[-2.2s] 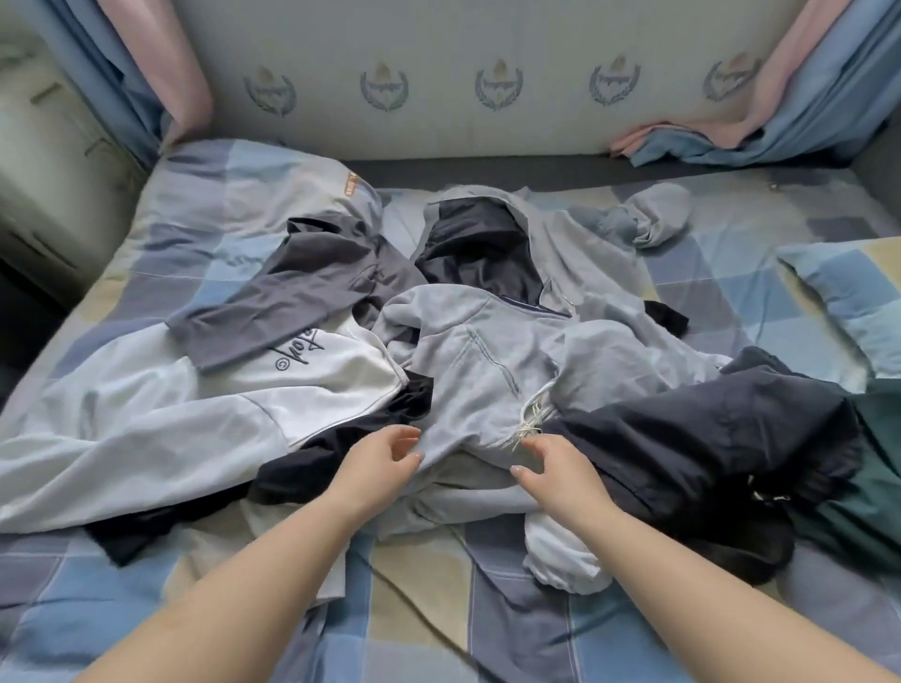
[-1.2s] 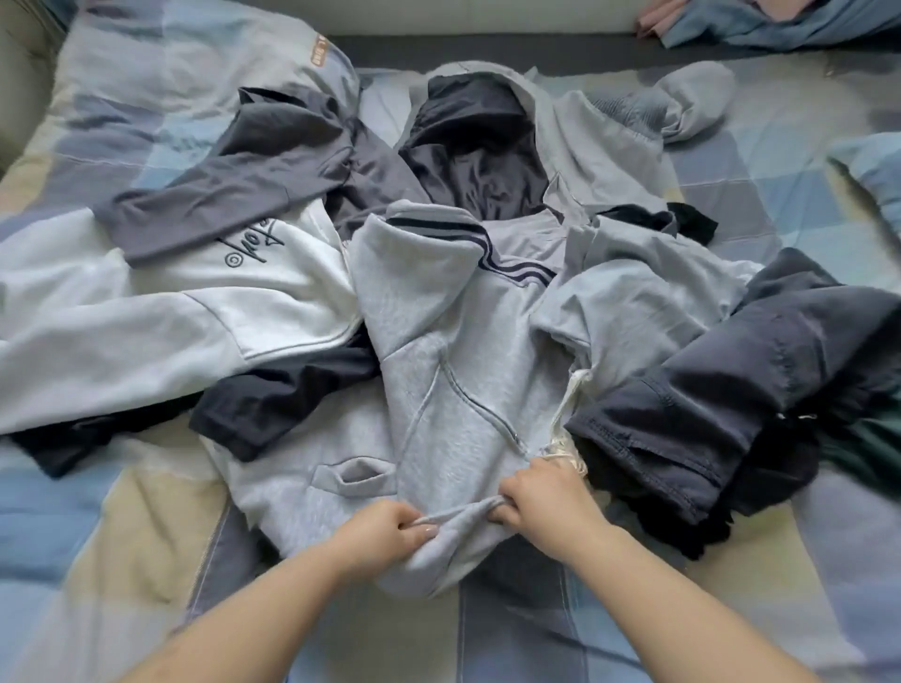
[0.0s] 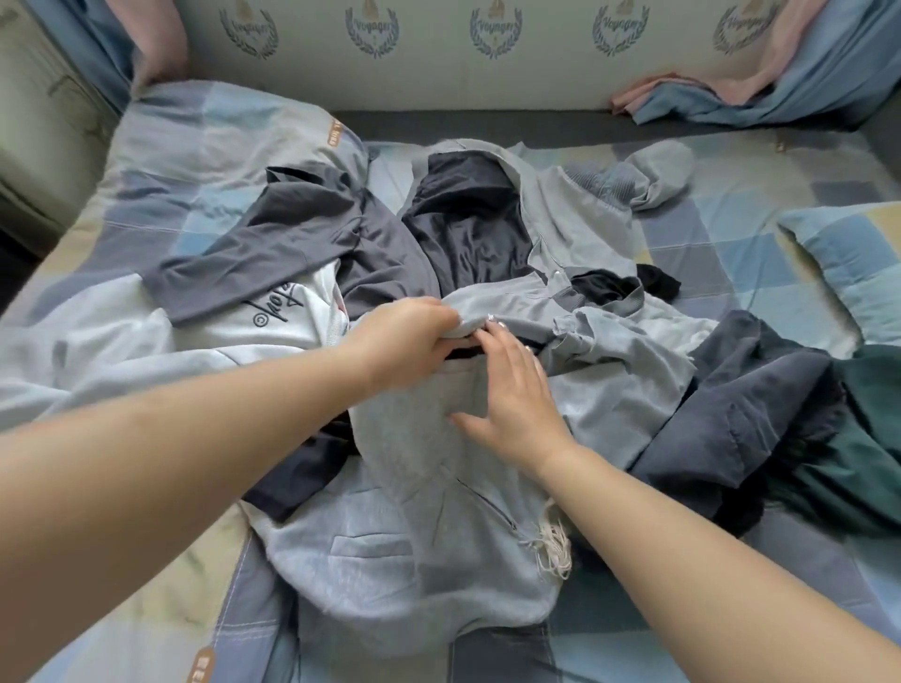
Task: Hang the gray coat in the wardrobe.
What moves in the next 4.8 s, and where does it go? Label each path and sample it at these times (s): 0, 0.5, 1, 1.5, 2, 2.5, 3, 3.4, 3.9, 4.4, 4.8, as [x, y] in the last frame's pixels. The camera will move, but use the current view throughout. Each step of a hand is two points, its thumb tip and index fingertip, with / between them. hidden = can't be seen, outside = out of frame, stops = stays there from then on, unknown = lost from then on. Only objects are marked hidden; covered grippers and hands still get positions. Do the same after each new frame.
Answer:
gray zip coat with navy stripes: [422, 486] [392, 318] hidden hidden hidden hidden hidden hidden hidden hidden hidden
left hand: [457, 336]/[441, 341] [315, 35]/outside unknown
right hand: [448, 411]/[478, 327] outside unknown

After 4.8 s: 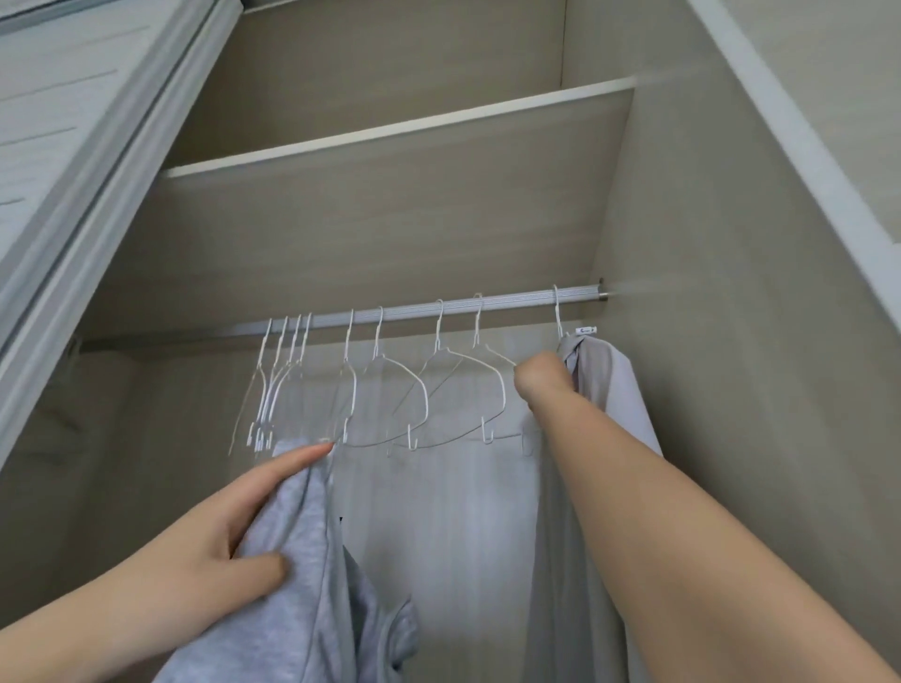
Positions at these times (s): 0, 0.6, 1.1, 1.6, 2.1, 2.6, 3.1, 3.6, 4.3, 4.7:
gray zip coat with navy stripes: [303, 599] outside hidden hidden hidden hidden hidden hidden hidden hidden
white wire hanger: [496, 394] [499, 435] outside hidden hidden hidden hidden hidden hidden hidden
left hand: [282, 574]/[330, 445] [133, 628]/[238, 533] outside unknown
right hand: [526, 377]/[519, 390] [572, 416]/[550, 443] unknown

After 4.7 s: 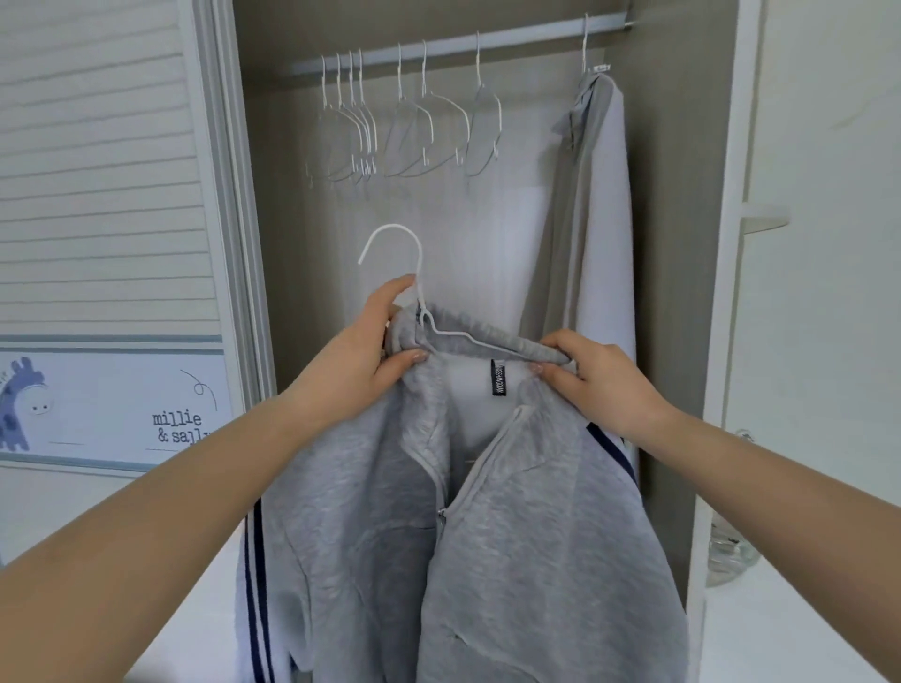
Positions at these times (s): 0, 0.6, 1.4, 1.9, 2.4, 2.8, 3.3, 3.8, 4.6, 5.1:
gray zip coat with navy stripes: [465, 521] [487, 527] [472, 544] [464, 533] [441, 520] [439, 517] [452, 527] [497, 512] [567, 375] [585, 282]
white wire hanger: [443, 341] [468, 361] [477, 370] [472, 352] [453, 350] [436, 350] [460, 358] [492, 333] [564, 234] [576, 150]
left hand: [423, 352]/[420, 280] [431, 373]/[451, 337] [396, 374]/[390, 343] [392, 354]/[391, 339] [375, 349]/[377, 346] [356, 354]/[359, 353] [375, 355]/[379, 345] [411, 337]/[423, 327] [541, 323]/[529, 304] [518, 190]/[503, 170]
right hand: [535, 363]/[537, 359] [523, 311]/[518, 321] [505, 344]/[506, 357] [541, 396]/[528, 377] [512, 359]/[536, 358] [528, 367]/[515, 372] [509, 380]/[508, 402] [521, 339]/[531, 354] [580, 246]/[578, 250] [579, 163]/[582, 171]

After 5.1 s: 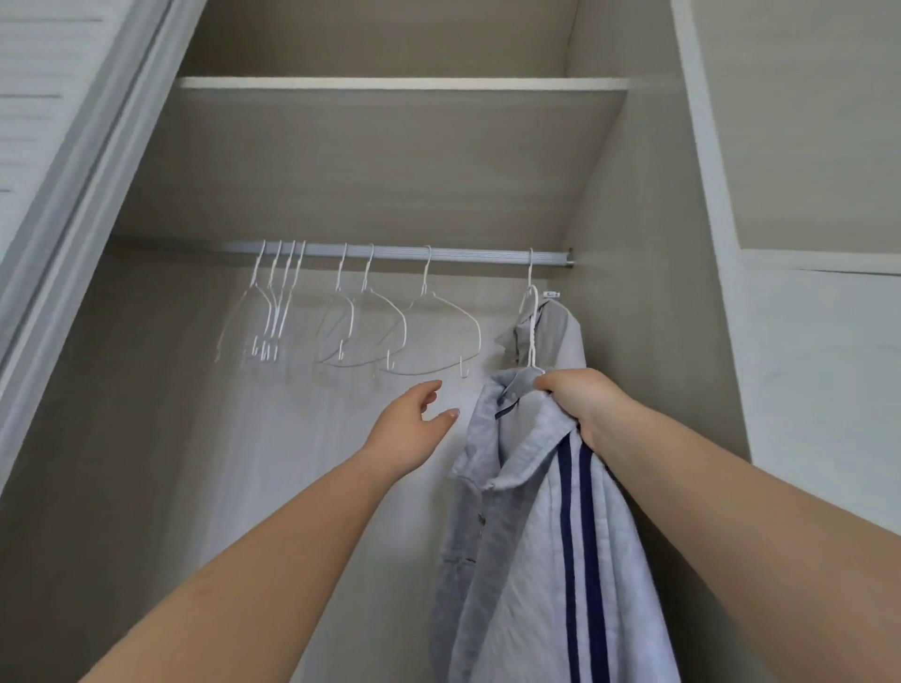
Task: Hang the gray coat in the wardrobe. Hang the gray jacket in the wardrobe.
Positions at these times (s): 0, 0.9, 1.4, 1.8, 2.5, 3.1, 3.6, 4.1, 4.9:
gray zip coat with navy stripes: [542, 542] [520, 431] [490, 409] [485, 437] [480, 551] hidden hidden hidden hidden
white wire hanger: [527, 370] [499, 304] [470, 301] [471, 304] hidden hidden hidden hidden hidden
left hand: [454, 408]/[439, 379] [452, 376]/[459, 377] [424, 375]/[428, 358] [412, 394]/[408, 366] outside unknown
right hand: [531, 386]/[534, 395] [511, 303]/[512, 313] [485, 303]/[482, 310] [478, 270]/[475, 260] [129, 399]/[100, 390] unknown

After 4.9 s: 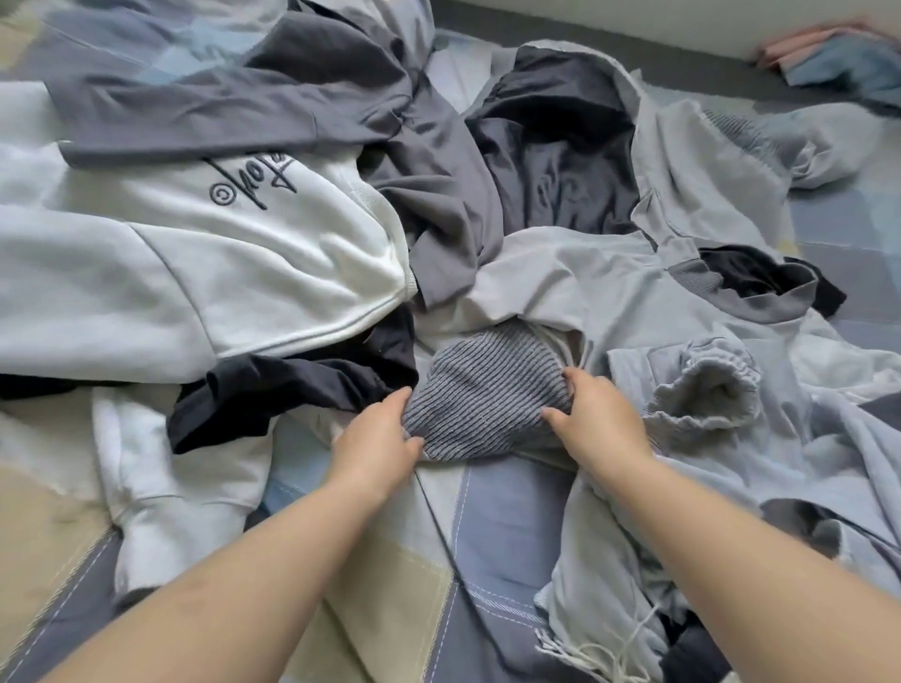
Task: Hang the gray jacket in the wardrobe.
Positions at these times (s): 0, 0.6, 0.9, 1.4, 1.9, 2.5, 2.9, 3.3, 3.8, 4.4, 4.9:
gray jacket with ribbed panels: [591, 239] [605, 247] [649, 258] outside hidden hidden hidden hidden hidden hidden hidden
left hand: [420, 433]/[411, 382] [438, 511]/[429, 510] [659, 334]/[598, 369] unknown
right hand: [545, 404]/[564, 365] [607, 437]/[600, 455] [727, 463]/[800, 538] unknown

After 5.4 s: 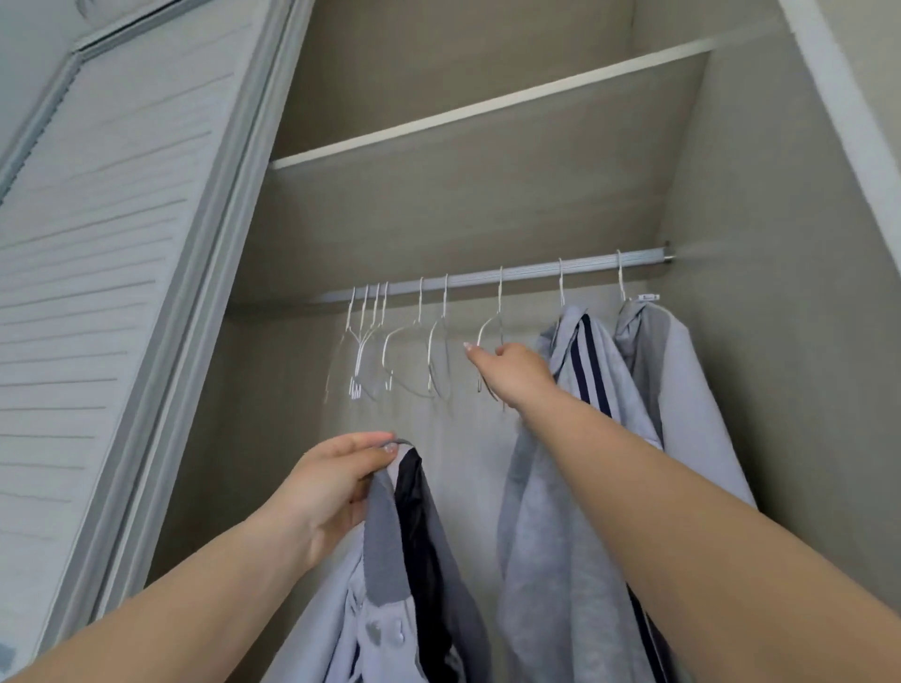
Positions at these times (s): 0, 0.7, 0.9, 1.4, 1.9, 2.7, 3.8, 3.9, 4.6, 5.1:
gray jacket with ribbed panels: [394, 591] [350, 515] [342, 532] outside outside outside outside outside outside outside
white wire hanger: [494, 359] [493, 320] [483, 335] [410, 471] [340, 576] [302, 644] [411, 595] [409, 580] [285, 668] outside
left hand: [397, 452]/[400, 442] [358, 414]/[360, 410] [341, 421]/[343, 408] [324, 484]/[341, 438] [236, 543]/[249, 510] [300, 507]/[312, 490] [326, 486]/[339, 465] [317, 488]/[331, 458] [292, 662]/[337, 583] [379, 622]/[413, 576]
right hand: [468, 343]/[487, 365] [492, 320]/[479, 330] [491, 332]/[470, 343] [552, 434]/[505, 449] [661, 549]/[598, 577] [528, 609]/[489, 608] outside outside outside outside/[437, 663]

